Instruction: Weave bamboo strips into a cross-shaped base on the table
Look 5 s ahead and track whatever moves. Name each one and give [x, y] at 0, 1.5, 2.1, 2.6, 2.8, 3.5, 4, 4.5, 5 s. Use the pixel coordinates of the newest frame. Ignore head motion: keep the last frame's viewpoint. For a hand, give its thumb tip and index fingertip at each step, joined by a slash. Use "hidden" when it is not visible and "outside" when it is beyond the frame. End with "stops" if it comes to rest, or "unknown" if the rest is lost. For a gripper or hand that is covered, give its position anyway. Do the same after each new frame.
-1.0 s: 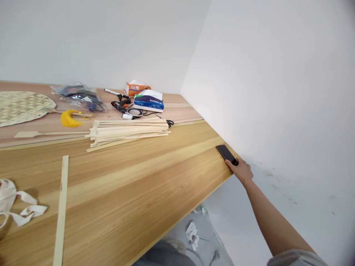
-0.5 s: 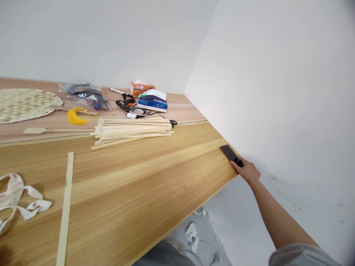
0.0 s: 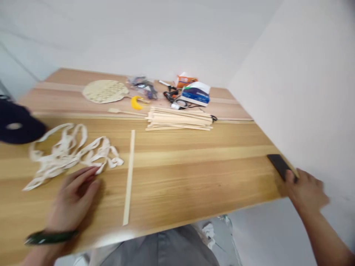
black smartphone: [281, 167] hidden [272, 160] stops
tangled white cloth ribbon: [69, 154] [57, 162] outside [5, 173] [5, 173] [5, 173] [7, 175] outside outside
flat bamboo strip: hidden hidden hidden hidden hidden hidden hidden [179, 130] [146, 162]
right hand: [282, 170]/[287, 168] [133, 152]/[123, 150] [134, 150]/[123, 149] [182, 115]/[176, 111] [186, 110]/[183, 108] [173, 128]/[170, 122] [174, 127]/[171, 126] [170, 126]/[166, 124] [131, 165]/[126, 159]

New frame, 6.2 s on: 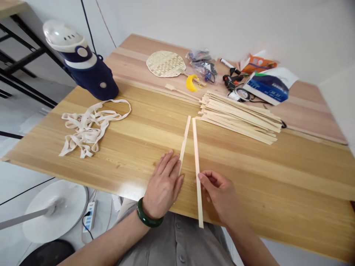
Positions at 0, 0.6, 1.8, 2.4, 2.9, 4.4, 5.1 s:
flat bamboo strip: [197, 168] [192, 169] [189, 166] [192, 170] [195, 168] [196, 165] [196, 165]
left hand: [182, 175]/[184, 161] [189, 190]/[190, 165] [192, 196]/[192, 169] [192, 195]/[196, 172] [191, 192]/[195, 168] [192, 194]/[198, 166] [192, 193]/[199, 167]
right hand: [196, 173]/[198, 182] [187, 171]/[192, 180] [194, 163]/[187, 154] [220, 139]/[219, 128] [208, 151]/[202, 144] [198, 173]/[195, 153] [198, 172]/[199, 151]

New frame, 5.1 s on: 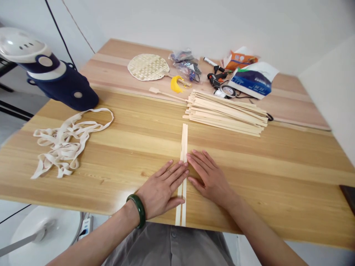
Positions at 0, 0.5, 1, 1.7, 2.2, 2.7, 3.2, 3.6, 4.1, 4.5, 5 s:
flat bamboo strip: hidden hidden [224, 136] [221, 155] [224, 166] [222, 173] [214, 173] [204, 175] [203, 182] [203, 183] [205, 180]
right hand: [189, 176]/[187, 155] [223, 140]/[220, 129] [226, 136]/[223, 135] [215, 168]/[210, 160] [225, 181]/[221, 164] [222, 195]/[214, 179] [207, 210]/[212, 189] [192, 215]/[195, 191] [202, 224]/[191, 205] [202, 201]/[206, 179] [205, 209]/[206, 185]

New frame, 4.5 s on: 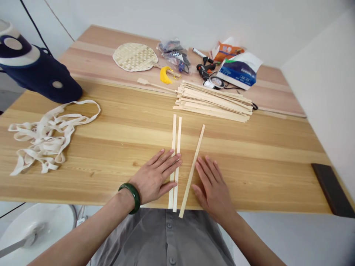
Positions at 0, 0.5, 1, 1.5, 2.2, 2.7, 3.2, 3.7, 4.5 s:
flat bamboo strip: [193, 168] [195, 166] [195, 170] [182, 162] [181, 159] [181, 157] [181, 158] [182, 162] [182, 162]
right hand: [193, 185]/[195, 163] [196, 191]/[196, 169] [209, 209]/[193, 198] [183, 207]/[177, 191] [175, 217]/[179, 191] [173, 209]/[177, 190] [173, 212]/[177, 186] [182, 201]/[178, 187] [223, 115]/[218, 108]

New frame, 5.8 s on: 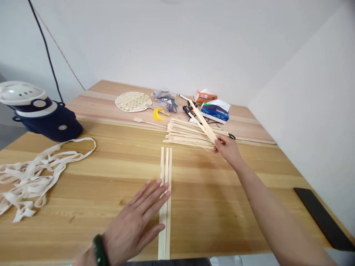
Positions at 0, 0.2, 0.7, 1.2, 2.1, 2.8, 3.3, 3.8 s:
flat bamboo strip: hidden hidden [197, 141] [189, 151] [172, 148] [209, 146] [173, 155] [163, 174]
flat bamboo strip: hidden hidden hidden [200, 138] [209, 145] [198, 140] stops
small bunch of bamboo strips: [206, 127] [213, 129] [209, 130] [193, 142] [205, 139] [207, 142] stops
left hand: [159, 217]/[172, 193] [159, 194]/[168, 177] [205, 133]/[205, 136] [191, 138]/[193, 139] [169, 139]/[176, 138] [159, 153]/[166, 157] unknown
right hand: [215, 140]/[212, 141] [216, 135]/[213, 137] [213, 135]/[210, 137] [202, 150]/[200, 153] [208, 141]/[206, 142] [207, 149]/[203, 152] [185, 167]/[185, 173] [178, 180]/[177, 182]

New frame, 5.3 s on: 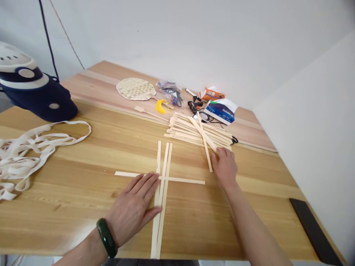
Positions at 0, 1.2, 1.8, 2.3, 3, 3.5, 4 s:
flat bamboo strip: [205, 143] [158, 189] stops
left hand: [163, 207]/[162, 181] [152, 208]/[161, 195] [160, 206]/[161, 179] [158, 207]/[160, 181] [157, 207]/[162, 183] unknown
right hand: [214, 153]/[214, 150] [184, 191]/[182, 187] [171, 200]/[166, 185] [172, 198]/[164, 186] [172, 198]/[164, 185] [174, 200]/[161, 190] [172, 202]/[158, 200]

